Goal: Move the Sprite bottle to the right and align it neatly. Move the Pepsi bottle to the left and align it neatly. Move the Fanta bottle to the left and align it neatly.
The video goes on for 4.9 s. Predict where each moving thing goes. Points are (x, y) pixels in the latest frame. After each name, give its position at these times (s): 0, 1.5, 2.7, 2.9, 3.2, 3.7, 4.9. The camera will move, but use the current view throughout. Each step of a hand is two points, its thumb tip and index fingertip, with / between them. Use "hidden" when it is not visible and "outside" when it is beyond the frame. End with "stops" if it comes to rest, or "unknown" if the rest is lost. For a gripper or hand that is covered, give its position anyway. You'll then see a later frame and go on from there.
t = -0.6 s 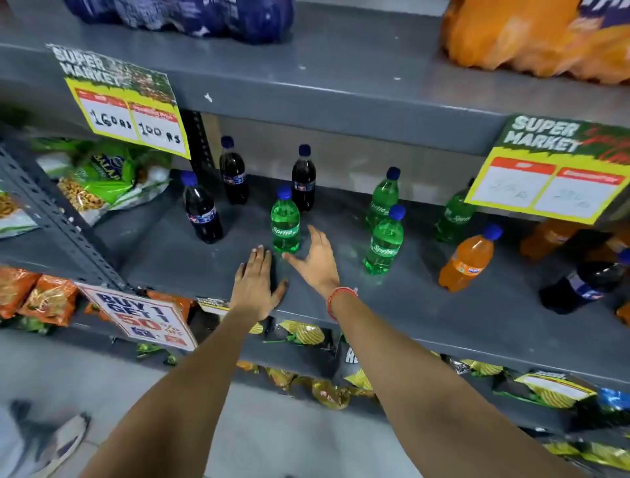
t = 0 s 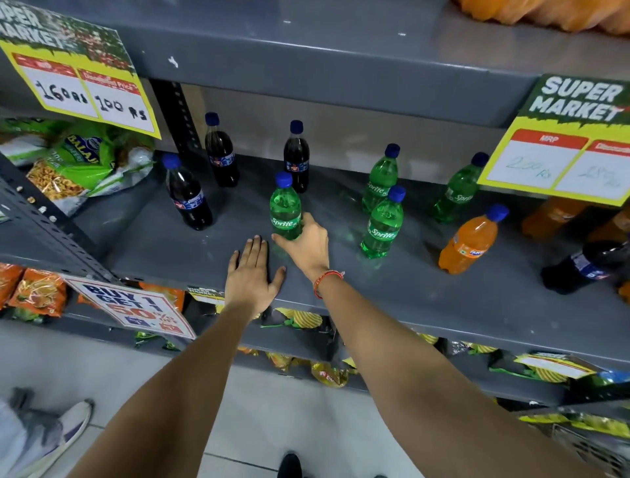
green Sprite bottle: (285, 210) (450, 260) stops
dark Pepsi bottle: (585, 267) (602, 261) (317, 228) (295, 212) (292, 209) (287, 211) (285, 209)
left hand: (282, 266)/(260, 240) (431, 333)/(406, 274) (298, 285)/(274, 245) (295, 289)/(269, 244) (290, 287)/(267, 246) (290, 287)/(268, 251) (402, 303)/(383, 268)
right hand: (274, 236)/(294, 226) (560, 271)/(606, 273) (297, 248)/(322, 241) (277, 231)/(301, 227) (271, 233)/(297, 218) (274, 243)/(294, 224) (472, 299)/(477, 295)

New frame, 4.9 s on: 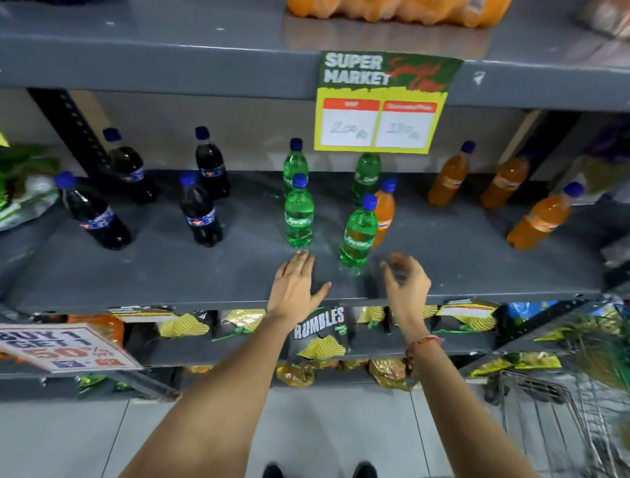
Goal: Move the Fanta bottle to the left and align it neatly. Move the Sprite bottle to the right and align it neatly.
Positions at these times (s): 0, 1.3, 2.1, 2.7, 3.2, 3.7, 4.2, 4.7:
green Sprite bottle: (359, 234) (359, 234) (359, 234) (359, 234) (361, 235) (375, 211) stops
orange Fanta bottle: (383, 212) (463, 219) (476, 215) stops
left hand: (328, 281)/(308, 253) (360, 296)/(320, 257) (360, 294)/(320, 260) (363, 293)/(322, 256) (363, 293)/(320, 261) (360, 295)/(322, 254) stops
right hand: (384, 264)/(388, 260) (441, 245)/(454, 235) (454, 235)/(474, 231) (455, 236)/(480, 230) (343, 264)/(368, 243) (360, 239)/(373, 234) (356, 238)/(379, 225) (360, 240)/(379, 233)

